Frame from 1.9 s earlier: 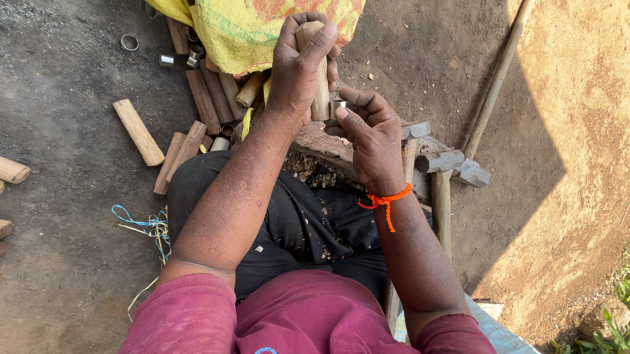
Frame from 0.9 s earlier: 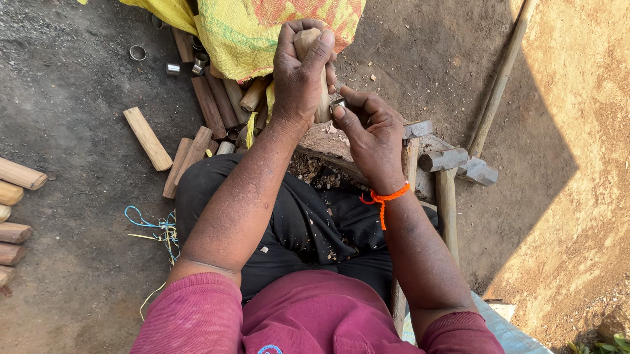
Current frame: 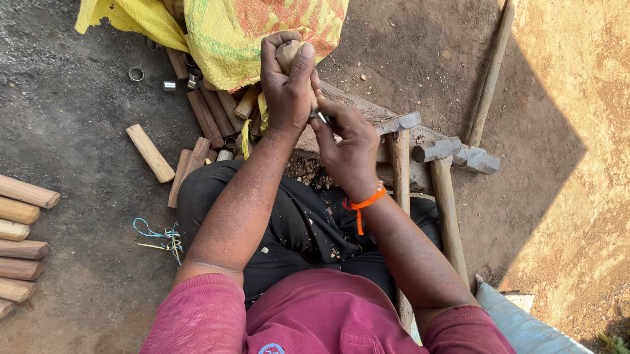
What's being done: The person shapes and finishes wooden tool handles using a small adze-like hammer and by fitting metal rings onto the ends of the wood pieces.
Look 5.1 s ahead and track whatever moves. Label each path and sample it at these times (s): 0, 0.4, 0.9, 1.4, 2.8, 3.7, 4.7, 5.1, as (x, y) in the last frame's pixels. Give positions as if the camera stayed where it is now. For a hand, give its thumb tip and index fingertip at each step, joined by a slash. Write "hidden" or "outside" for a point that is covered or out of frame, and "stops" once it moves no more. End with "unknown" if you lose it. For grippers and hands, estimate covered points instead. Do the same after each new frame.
light wooden handle piece: (301, 79) (299, 82) (297, 85) (295, 86) (286, 86) (299, 92) (281, 104) (285, 114)
shiny metal ring: (322, 118) (424, 168) (425, 178) (431, 183) (425, 188) stops
adze hammer with wooden handle: (402, 179) (402, 179) (402, 179) (402, 179) hidden hidden (408, 185) (372, 190)
left hand: (307, 49)/(298, 41) (298, 47)/(295, 36) (298, 50)/(294, 37) (300, 58)/(294, 47) (300, 79)/(282, 57) (294, 64)/(288, 55) (279, 62)/(272, 69) (288, 73)/(279, 80)
right hand: (318, 122)/(324, 103) (423, 170)/(435, 155) (424, 181)/(427, 170) (428, 182)/(433, 169) (496, 180)/(510, 172) outside (395, 215)/(418, 177) (362, 217)/(373, 166)

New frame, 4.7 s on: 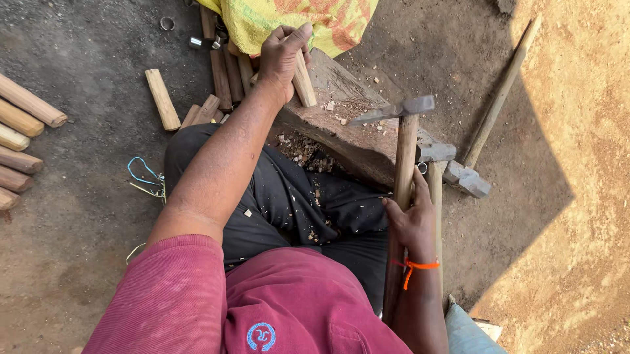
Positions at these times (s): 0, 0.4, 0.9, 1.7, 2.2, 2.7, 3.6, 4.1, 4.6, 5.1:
light wooden handle piece: (300, 72) (302, 81) (303, 78) (306, 82) (305, 87) stops
adze hammer with wooden handle: (405, 171) (377, 160) (378, 151) (357, 147) (354, 154) (423, 176) (368, 151) (368, 144) (358, 147) (355, 152)
left hand: (308, 29)/(298, 36) (314, 40)/(304, 47) (319, 45)/(305, 48) (320, 49)/(306, 52) (323, 52)/(308, 54) (322, 63)/(312, 59) (324, 57)/(308, 56) (315, 57)/(309, 54) (327, 56)/(299, 47) (317, 63)/(306, 56)
right hand: (386, 199)/(416, 164) (361, 186)/(382, 133) (353, 178)/(383, 121) (344, 175)/(363, 120) (338, 172)/(357, 120) (381, 197)/(437, 145) (350, 177)/(376, 120) (347, 170)/(378, 110) (343, 172)/(363, 120) (344, 176)/(370, 120)

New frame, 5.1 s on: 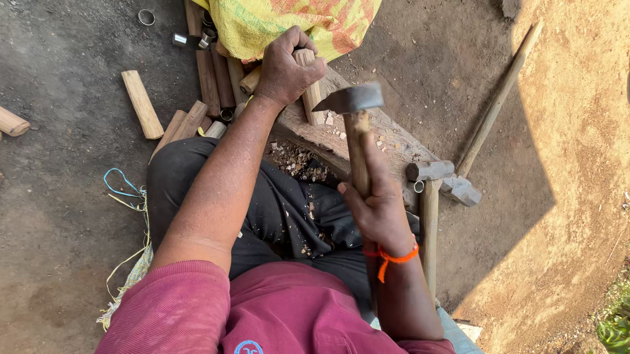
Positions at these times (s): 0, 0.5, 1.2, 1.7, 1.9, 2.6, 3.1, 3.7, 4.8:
adze hammer with wooden handle: (361, 163) (362, 165) (368, 163) (363, 165) (358, 158) (419, 188) (374, 165) (419, 184) (409, 177)
right hand: (349, 188)/(381, 134) (346, 188)/(375, 138) (354, 185)/(390, 127) (348, 191)/(375, 139) (346, 189)/(368, 136) (386, 214)/(453, 162) (353, 192)/(384, 137) (386, 202)/(452, 148) (380, 192)/(435, 140)

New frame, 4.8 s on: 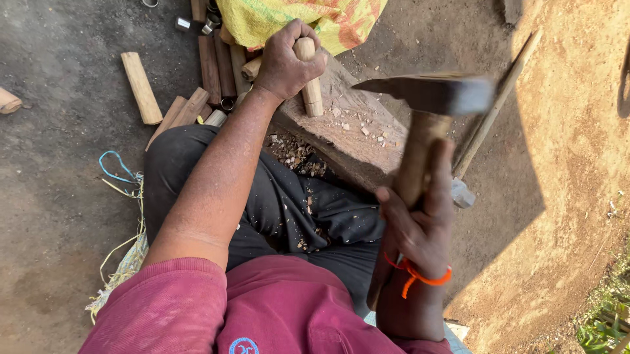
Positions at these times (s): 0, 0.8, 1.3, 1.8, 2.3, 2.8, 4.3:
light wooden handle piece: (310, 80) (312, 80) (306, 78) (301, 76) (303, 77) (309, 71) (326, 74)
adze hammer with wooden handle: (412, 177) (359, 158) (360, 161) (359, 157) (417, 191) (376, 160) (375, 156)
left hand: (324, 57)/(313, 45) (332, 59)/(310, 44) (322, 58)/(309, 44) (319, 58)/(310, 42) (319, 60)/(318, 40) (321, 52)/(320, 35) (348, 55)/(344, 49)
right hand: (382, 191)/(441, 140) (339, 180)/(363, 127) (357, 191)/(407, 136) (343, 180)/(374, 122) (381, 200)/(453, 149) (359, 180)/(395, 133) (358, 189)/(385, 142)

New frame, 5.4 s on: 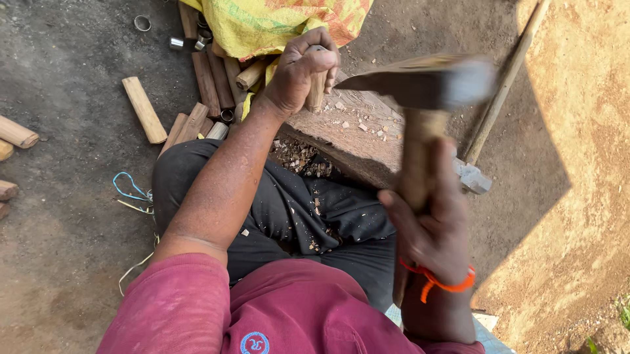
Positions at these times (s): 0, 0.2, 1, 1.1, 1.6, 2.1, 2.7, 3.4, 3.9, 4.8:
adze hammer with wooden handle: (416, 175) (395, 170) (373, 162) (371, 159) (389, 172) (387, 172) (362, 164) (438, 203) (451, 211) (369, 178)
left hand: (330, 59)/(329, 64) (330, 61)/(330, 67) (325, 50)/(330, 61) (320, 48)/(326, 58) (324, 59)/(325, 71) (325, 60)/(326, 72) (328, 63)/(324, 65) (324, 59)/(322, 72) (326, 61)/(325, 74) (319, 35)/(332, 63)
right hand: (386, 198)/(443, 145) (365, 189)/(404, 132) (361, 189)/(382, 138) (357, 189)/(376, 137) (361, 193)/(398, 136) (365, 193)/(396, 139) (349, 186)/(367, 135) (380, 212)/(438, 164) (395, 203)/(463, 151) (357, 197)/(379, 152)

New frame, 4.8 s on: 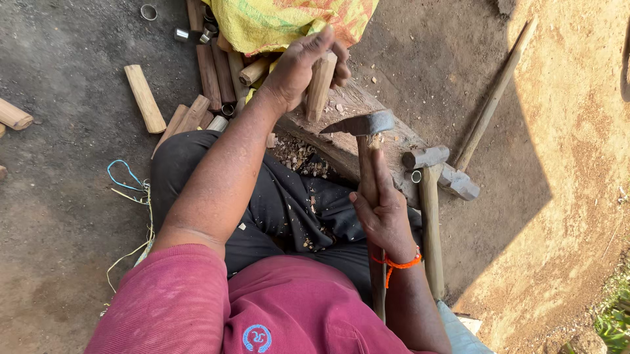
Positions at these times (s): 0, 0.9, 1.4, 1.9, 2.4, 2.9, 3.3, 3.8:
adze hammer with wooden handle: (370, 177) (451, 193) (437, 183) (374, 176) (371, 172) (363, 170) (403, 183) (375, 169)
left hand: (329, 32)/(339, 60) (331, 55)/(329, 64) (332, 58)/(328, 67) (317, 29)/(330, 58) (335, 56)/(330, 61) (345, 71)/(341, 80) (340, 66)/(336, 74) (339, 65)/(335, 72)
right hand: (357, 196)/(382, 151) (383, 201)/(434, 146) (406, 201)/(479, 149) (361, 191)/(386, 145) (357, 193)/(378, 142) (346, 188)/(369, 131) (374, 192)/(417, 138) (357, 187)/(385, 130)

